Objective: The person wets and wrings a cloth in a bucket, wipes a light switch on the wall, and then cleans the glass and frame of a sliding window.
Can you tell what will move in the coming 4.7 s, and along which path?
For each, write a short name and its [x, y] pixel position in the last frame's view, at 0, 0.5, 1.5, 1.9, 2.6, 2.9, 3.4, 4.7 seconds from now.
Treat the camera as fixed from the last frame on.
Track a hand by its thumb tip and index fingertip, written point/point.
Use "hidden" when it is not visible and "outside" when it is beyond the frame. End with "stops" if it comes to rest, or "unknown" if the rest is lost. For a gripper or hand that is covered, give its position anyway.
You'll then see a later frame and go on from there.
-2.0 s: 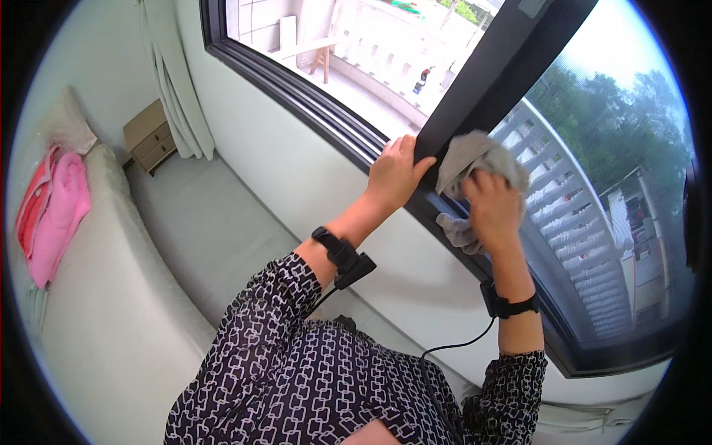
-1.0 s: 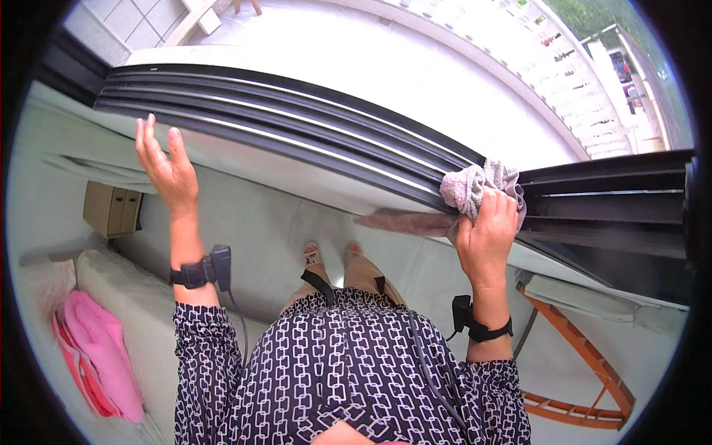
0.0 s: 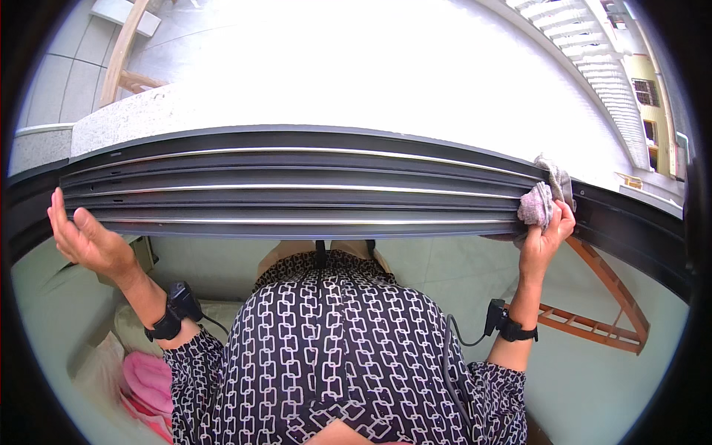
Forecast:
grey and pink cleaning cloth: [545, 197] [524, 190] [535, 105] [475, 152] [431, 157] [535, 165] [471, 151] [247, 172]
left hand: [77, 210]/[60, 186] [123, 229]/[102, 176] [169, 118]/[133, 98] [141, 138]/[121, 123] [105, 142]/[96, 130] [95, 146]/[89, 135] [94, 153]/[87, 140] [159, 173]/[101, 151]
right hand: [537, 216]/[546, 197] [523, 209]/[529, 188] [587, 110]/[579, 82] [521, 158]/[542, 143] [451, 163]/[460, 127] [545, 159]/[561, 136] [447, 152]/[459, 131] [268, 145]/[234, 86]

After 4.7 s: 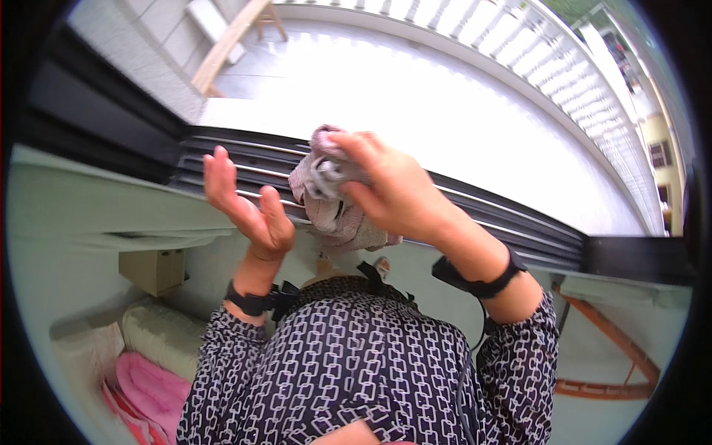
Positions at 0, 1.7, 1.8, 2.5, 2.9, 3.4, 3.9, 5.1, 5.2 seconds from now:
grey and pink cleaning cloth: [336, 198] [328, 188] [325, 185] [435, 92] [407, 129] [303, 174] [400, 146] [394, 163] [411, 187]
left hand: [267, 184]/[224, 155] [313, 190]/[257, 150] [319, 189]/[258, 145] [341, 250]/[276, 176] [286, 169]/[289, 146] [246, 156]/[237, 131] [314, 161]/[291, 130] [368, 210]/[352, 184] [367, 210]/[351, 184]
right hand: [353, 181]/[335, 136] [339, 181]/[311, 142] [343, 187]/[320, 150] [569, 104]/[573, 39] [491, 132]/[531, 59] [326, 215]/[287, 164] [380, 86]/[364, 71] [377, 163]/[360, 128] [400, 176]/[392, 152]

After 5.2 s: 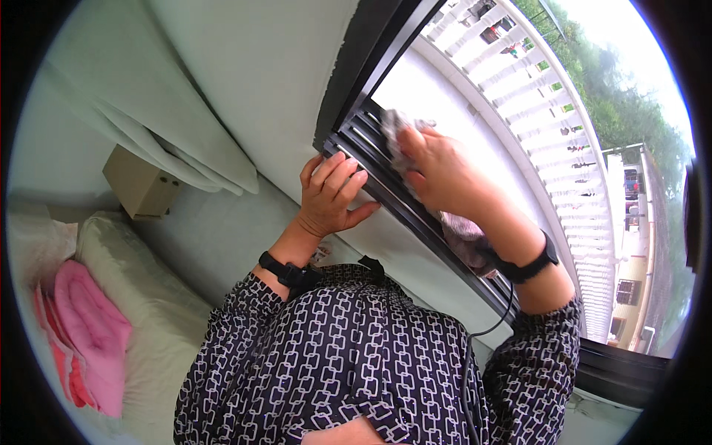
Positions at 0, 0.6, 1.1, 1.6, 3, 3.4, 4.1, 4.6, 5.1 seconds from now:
grey and pink cleaning cloth: [425, 178] [401, 147] [409, 137] [424, 158] [443, 172] [450, 162] [443, 158] [443, 155] [442, 172]
left hand: [377, 199]/[363, 171] [375, 197]/[360, 168] [367, 185]/[350, 161] [353, 198]/[330, 169] [363, 193]/[340, 148] [363, 191]/[341, 146] [367, 182]/[346, 135] [379, 171]/[367, 134] [370, 157]/[360, 130]
right hand: [414, 165]/[408, 140] [396, 177]/[386, 148] [390, 170]/[372, 134] [360, 151]/[340, 115] [365, 157]/[362, 134] [360, 133]/[357, 121] [352, 125]/[353, 109] [376, 118]/[378, 107] [428, 130]/[430, 135]

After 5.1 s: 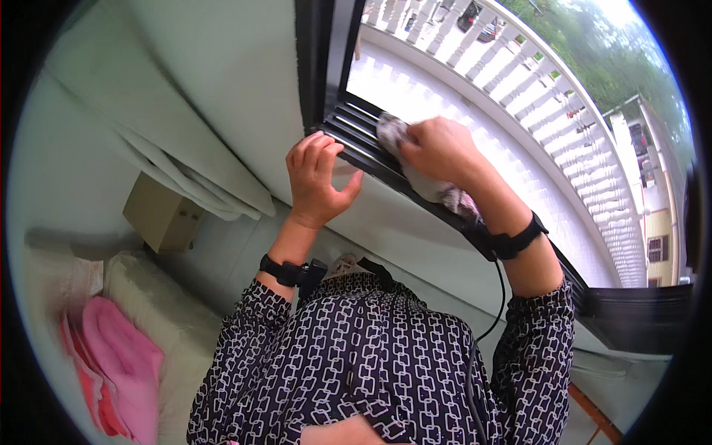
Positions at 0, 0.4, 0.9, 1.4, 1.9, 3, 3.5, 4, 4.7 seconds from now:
grey and pink cleaning cloth: [425, 172] [422, 162] [495, 171] [521, 149] [452, 181] [385, 178] [499, 226] [568, 235] [547, 233]
left hand: [357, 168]/[343, 144] [323, 160]/[305, 143] [254, 165]/[235, 154] [252, 171]/[230, 161] [319, 202]/[285, 173] [333, 207]/[319, 208] [300, 176]/[295, 163] [346, 158]/[347, 136] [308, 149]/[300, 131]
right hand: [405, 136]/[410, 140] [355, 164]/[349, 140] [492, 186]/[486, 170] [537, 126]/[532, 109] [444, 207]/[437, 186] [327, 187]/[326, 172] [486, 208]/[481, 201] [580, 229]/[579, 225] [512, 224]/[529, 219]

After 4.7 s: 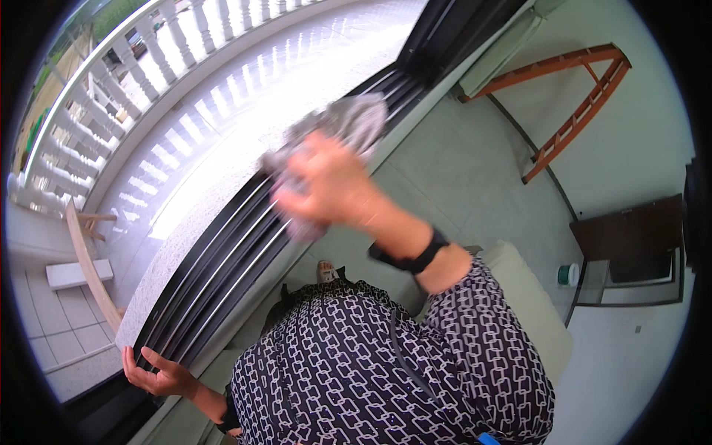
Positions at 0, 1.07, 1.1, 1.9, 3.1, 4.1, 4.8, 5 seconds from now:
grey and pink cleaning cloth: [328, 145] [338, 116] [343, 94] [314, 140] [297, 161] [294, 168] [295, 178] [295, 179]
left hand: [139, 348]/[127, 345] [141, 362]/[134, 360] [140, 362]/[133, 361] [140, 366]/[136, 372] [134, 359]/[129, 360] [136, 367]/[131, 373] [134, 376]/[129, 381] [134, 377]/[132, 383]
right hand: [284, 192]/[299, 161] [338, 84]/[353, 71] [351, 75]/[370, 61] [376, 54]/[388, 45] [372, 63]/[393, 61] [358, 94]/[367, 94] [385, 71]/[393, 71] [378, 82]/[387, 86]

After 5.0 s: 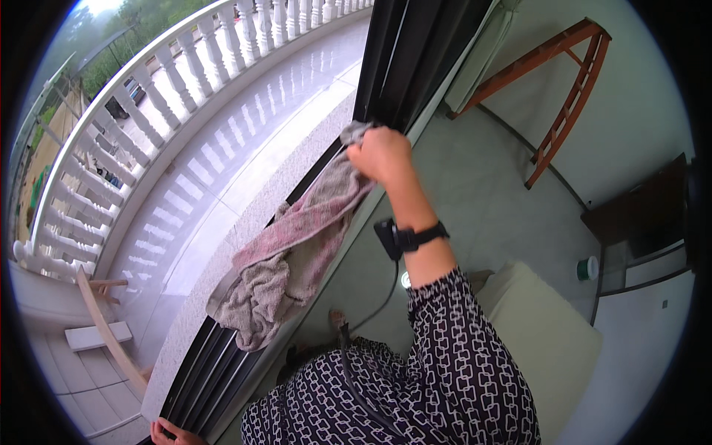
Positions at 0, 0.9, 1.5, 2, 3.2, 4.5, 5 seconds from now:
grey and pink cleaning cloth: [289, 247] [269, 273] [240, 292] [253, 304] [183, 317] [71, 345] [162, 346]
left hand: [158, 417]/[155, 421] [153, 421]/[152, 428] [148, 413]/[146, 414] [162, 406]/[161, 410] [207, 372]/[180, 374] [192, 389]/[168, 392] [189, 394]/[168, 397]
right hand: [353, 146]/[364, 146] [319, 191]/[328, 185] [278, 206]/[289, 199] [280, 270]/[305, 243] [204, 312]/[190, 297] [67, 323]/[44, 302] [178, 344]/[162, 340]

